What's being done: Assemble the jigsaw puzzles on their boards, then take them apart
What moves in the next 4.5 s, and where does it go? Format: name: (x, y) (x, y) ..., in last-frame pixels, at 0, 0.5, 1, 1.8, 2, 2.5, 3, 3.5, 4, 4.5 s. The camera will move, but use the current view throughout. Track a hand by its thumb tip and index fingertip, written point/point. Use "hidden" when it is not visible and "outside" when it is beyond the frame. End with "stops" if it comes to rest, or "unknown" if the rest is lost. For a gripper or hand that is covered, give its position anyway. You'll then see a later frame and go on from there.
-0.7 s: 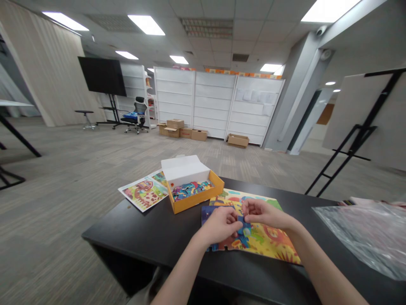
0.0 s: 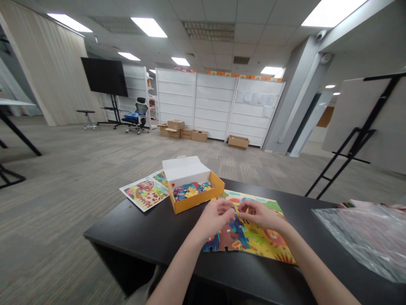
left hand: (235, 209)/(233, 205) (228, 224)/(225, 217) (230, 220)/(227, 214) (220, 192)/(219, 194) (231, 208)/(230, 202) (231, 227)/(233, 213) (233, 228)/(237, 218) (233, 215)/(233, 210) (229, 208)/(229, 204) (237, 221)/(237, 215)
right hand: (237, 215)/(239, 213) (234, 221)/(234, 209) (238, 208)/(240, 206) (238, 229)/(239, 220) (243, 237)/(239, 222) (240, 229)/(242, 221) (236, 214)/(240, 219) (238, 224)/(233, 217) (245, 216)/(243, 214) (235, 216)/(238, 214)

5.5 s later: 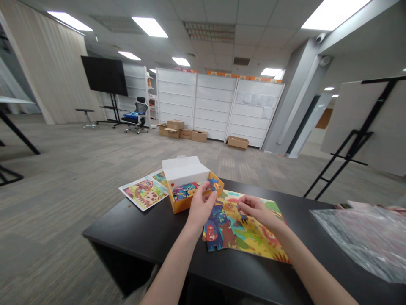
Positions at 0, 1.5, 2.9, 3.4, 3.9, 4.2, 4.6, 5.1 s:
dark blue jigsaw section: (217, 229) (233, 238) (233, 232) (234, 235) stops
left hand: (219, 193)/(213, 184) (237, 231)/(231, 209) (226, 221)/(226, 208) (234, 228)/(232, 213) (233, 226)/(230, 207) (234, 224)/(234, 204) (235, 220)/(235, 202) (219, 198)/(220, 191)
right hand: (237, 204)/(241, 209) (232, 221)/(229, 211) (234, 209)/(237, 209) (234, 207)/(239, 210) (238, 200)/(239, 200) (232, 208)/(231, 207) (235, 206)/(235, 205) (238, 200)/(240, 207)

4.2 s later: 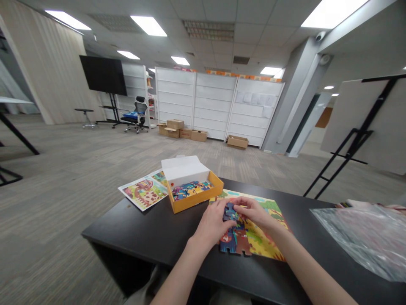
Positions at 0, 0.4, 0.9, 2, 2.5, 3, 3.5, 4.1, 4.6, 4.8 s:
dark blue jigsaw section: (234, 236) (234, 235) (233, 237) (233, 229) (233, 228) (231, 226) (227, 231) (226, 220) hidden hidden
left hand: (235, 223)/(234, 203) (235, 219)/(235, 201) (219, 197)/(220, 190) (233, 241)/(229, 217) (234, 240)/(234, 208) (236, 234)/(233, 202) (232, 248)/(227, 226) (228, 218)/(229, 209) (228, 208)/(229, 199) (230, 208)/(231, 198)
right hand: (233, 207)/(231, 207) (235, 205)/(235, 204) (238, 199)/(240, 206) (244, 234)/(243, 218) (234, 220)/(234, 216) (233, 211)/(237, 212) (235, 206)/(239, 207) (240, 197)/(241, 198) (235, 203)/(235, 206) (233, 205)/(231, 206)

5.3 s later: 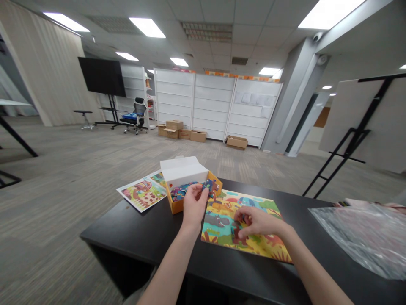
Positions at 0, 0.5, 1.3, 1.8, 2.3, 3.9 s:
yellow puzzle box with white lid: (189, 186) (189, 186) (189, 186) (190, 187) (192, 191) (185, 194)
left hand: (208, 189)/(202, 188) (214, 192)/(211, 186) (204, 199)/(207, 186) (200, 200)/(203, 193) (209, 204)/(212, 201) (178, 199)/(178, 187)
right hand: (240, 238)/(237, 223) (242, 238)/(238, 224) (241, 237)/(239, 225) (242, 240)/(238, 226) (241, 244)/(236, 227) (201, 188)/(206, 182)

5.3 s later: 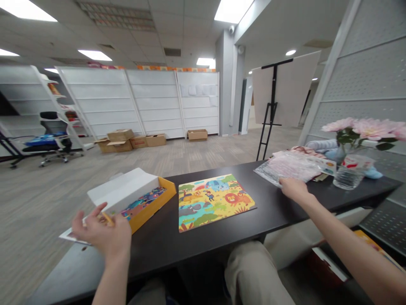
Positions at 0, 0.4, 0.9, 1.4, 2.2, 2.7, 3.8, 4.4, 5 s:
colorful animal puzzle board: (214, 201) (214, 200) (216, 202) (215, 200) (222, 211) (219, 211) (218, 212) (214, 211) (214, 211)
clear plastic bag: (281, 172) (244, 165) (202, 178) stops
yellow safari jigsaw sheet: (225, 202) (225, 202) (223, 205) (224, 203) (233, 212) (231, 212) (228, 215) (245, 214) (249, 214)
left hand: (120, 213)/(109, 204) (204, 213)/(201, 204) (209, 217)/(202, 201) (209, 217)/(202, 202) (213, 233)/(204, 211) (209, 211)/(209, 202) (199, 202)/(196, 202) (254, 234)/(247, 218) (248, 226)/(244, 216)
right hand: (287, 187)/(282, 187) (254, 172)/(251, 169) (201, 187)/(200, 188) (215, 179)/(215, 177) (218, 186)/(221, 186) (209, 193)/(214, 199) (225, 204)/(227, 205) (250, 198)/(252, 202) (256, 202)/(258, 207)

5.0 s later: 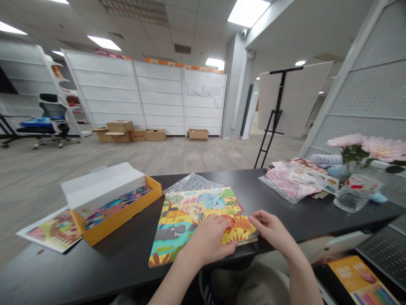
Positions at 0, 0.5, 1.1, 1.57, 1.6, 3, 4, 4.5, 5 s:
yellow safari jigsaw sheet: (239, 229) (236, 231) (235, 229) (231, 228) (231, 228) (221, 223) (213, 218) (201, 208) (197, 207)
left hand: (235, 245)/(232, 231) (235, 246)/(234, 230) (236, 249)/(238, 222) (235, 243)/(238, 217) (235, 243)/(238, 217) (229, 237)/(230, 210) (211, 222)/(208, 211) (198, 205)/(197, 191) (194, 209)/(195, 191)
right hand: (247, 217)/(250, 223) (241, 221)/(241, 219) (243, 218)/(243, 216) (236, 213)/(234, 213) (235, 213)/(233, 213) (227, 212)/(222, 209) (233, 206)/(231, 205) (207, 192)/(207, 198) (200, 200)/(195, 195)

